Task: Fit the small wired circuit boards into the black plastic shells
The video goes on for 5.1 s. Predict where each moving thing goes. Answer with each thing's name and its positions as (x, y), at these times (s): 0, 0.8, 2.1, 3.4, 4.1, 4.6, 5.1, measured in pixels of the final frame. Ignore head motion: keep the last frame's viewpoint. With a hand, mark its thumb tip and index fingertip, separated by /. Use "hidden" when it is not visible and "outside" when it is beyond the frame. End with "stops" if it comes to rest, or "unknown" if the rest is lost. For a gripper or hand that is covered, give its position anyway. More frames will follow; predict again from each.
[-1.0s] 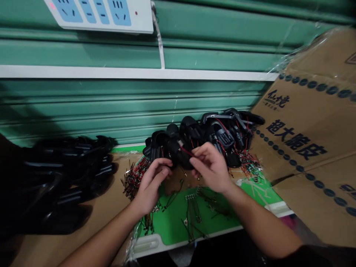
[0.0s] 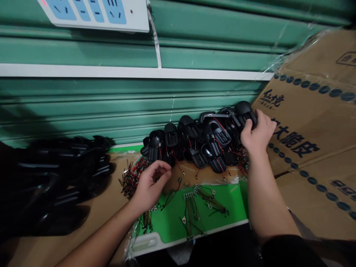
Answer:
black plastic shell: hidden hidden (99, 144) (159, 159) (166, 166) (169, 167) (170, 168)
small wired circuit board: hidden (173, 191) (175, 186) (179, 172) (176, 169) stops
left hand: (172, 172)/(170, 171) (115, 152)/(105, 147) (94, 146)/(94, 143) (173, 171)/(161, 163) (178, 175)/(174, 171) (183, 181)/(176, 169) (182, 181)/(177, 168)
right hand: (248, 122)/(253, 110) (250, 130)/(248, 138) (180, 183)/(180, 184) (181, 170)/(179, 168) (177, 169)/(178, 164) (179, 167)/(175, 167) (177, 169)/(174, 167)

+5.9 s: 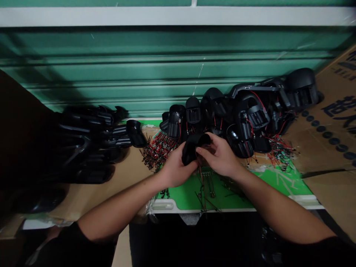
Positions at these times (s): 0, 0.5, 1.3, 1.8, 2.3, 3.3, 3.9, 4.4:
black plastic shell: (194, 147) (185, 141) (186, 143) (190, 145) (190, 145) (185, 147) (188, 148) (190, 144)
small wired circuit board: (197, 151) (191, 150) (190, 143) (192, 148) (192, 149) (191, 145) (193, 144) (195, 146)
left hand: (200, 164)/(199, 151) (194, 154)/(189, 147) (199, 151)/(192, 151) (207, 158)/(195, 150) (205, 161)/(193, 147) (193, 151)/(191, 145) (199, 153)/(193, 145) (196, 159)/(193, 145)
right hand: (195, 150)/(198, 145) (196, 154)/(195, 155) (200, 150)/(201, 152) (195, 149)/(193, 151) (194, 150)/(193, 151) (197, 151)/(192, 148) (197, 151)/(193, 150) (198, 153)/(194, 154)

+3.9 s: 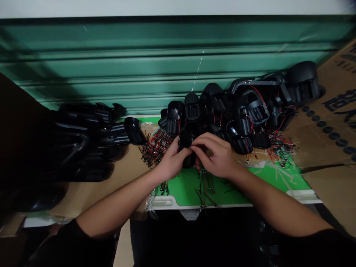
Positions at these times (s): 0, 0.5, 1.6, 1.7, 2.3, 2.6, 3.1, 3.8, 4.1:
black plastic shell: (187, 145) (189, 141) (190, 141) (191, 142) (185, 141) (185, 140) (188, 143) (185, 142) (182, 139)
left hand: (198, 150)/(192, 142) (195, 156)/(192, 142) (197, 157)/(193, 143) (198, 158)/(194, 144) (192, 155)/(188, 139) (190, 157)/(189, 136) (190, 159)/(190, 136) (195, 143)/(188, 142) (189, 141)/(185, 142)
right hand: (196, 147)/(192, 146) (197, 149)/(193, 150) (195, 146)/(205, 147) (192, 148)/(206, 141) (200, 152)/(201, 151) (192, 175)/(194, 179) (190, 174)/(192, 177) (203, 148)/(208, 155) (193, 150)/(199, 156)

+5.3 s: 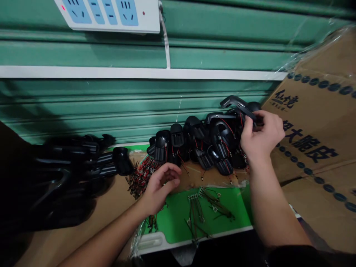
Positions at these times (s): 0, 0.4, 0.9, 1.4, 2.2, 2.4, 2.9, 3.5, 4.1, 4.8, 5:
black plastic shell: (241, 107) (233, 113) (228, 114) stops
black plastic shell: (116, 162) (116, 162) (106, 166) (123, 156) (163, 169) (163, 170) (166, 172) (155, 164) (162, 171) (173, 169) (173, 169)
strip of wired circuit boards: (194, 199) (194, 199) (194, 199) (193, 200) (178, 173) (176, 173) (176, 174) (186, 205) (179, 198) stops
small wired circuit board: hidden hidden hidden hidden (182, 169) (179, 169) (180, 171) (172, 160) (181, 170) stops
left hand: (181, 180)/(181, 175) (182, 182)/(181, 176) (141, 151)/(134, 149) (134, 162)/(118, 153) (178, 174)/(174, 177) (176, 174)/(174, 178) (175, 178)/(175, 178) (172, 163)/(169, 166) (178, 169)/(177, 172) (186, 183)/(178, 167) (186, 183)/(178, 167)
right hand: (248, 119)/(251, 116) (244, 121)/(245, 113) (210, 146)/(211, 147) (196, 201)/(196, 197) (181, 174)/(181, 171) (179, 174)/(178, 170) (176, 174)/(182, 178) (184, 197)/(184, 197) (183, 172)/(185, 167) (182, 171)/(182, 166) (181, 170)/(181, 166)

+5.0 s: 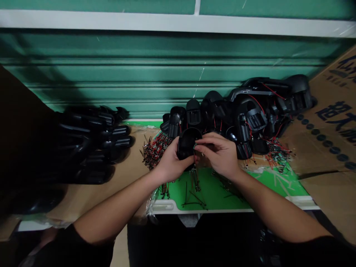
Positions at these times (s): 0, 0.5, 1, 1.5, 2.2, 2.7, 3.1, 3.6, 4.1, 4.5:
black plastic shell: (189, 144) (189, 145) (190, 146) (194, 148) (187, 142) (183, 139) (182, 140) (182, 140) (183, 140) (185, 141)
small wired circuit board: (196, 145) (195, 145) (195, 147) (196, 151) (192, 144) stops
left hand: (201, 160)/(193, 143) (201, 161)/(193, 142) (199, 159)/(193, 142) (199, 162)/(194, 148) (196, 152)/(189, 138) (190, 149)/(183, 136) (191, 149)/(183, 137) (190, 150)/(182, 136) (191, 151)/(183, 137) (190, 152)/(185, 136)
right hand: (196, 147)/(196, 143) (195, 147)/(194, 144) (195, 148)/(196, 149) (192, 151)/(200, 149) (195, 146)/(198, 144) (192, 162)/(194, 160) (192, 163)/(198, 165) (195, 159)/(199, 161) (192, 163)/(193, 165) (198, 158)/(203, 162)

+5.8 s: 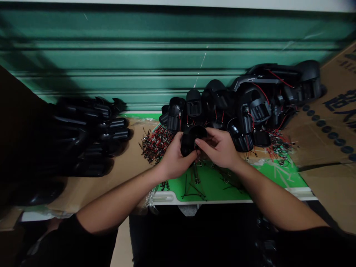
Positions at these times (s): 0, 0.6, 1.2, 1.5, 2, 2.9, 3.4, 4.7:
left hand: (201, 151)/(193, 141) (196, 149)/(187, 137) (199, 151)/(190, 137) (202, 156)/(192, 139) (203, 153)/(193, 139) (201, 147)/(196, 139) (198, 145)/(192, 137) (195, 154)/(192, 138)
right hand: (195, 141)/(196, 138) (198, 139)/(202, 138) (197, 145)/(197, 147) (197, 144)/(193, 144) (198, 144)/(194, 144) (200, 144)/(193, 144) (197, 145)/(194, 141) (196, 145)/(192, 146)

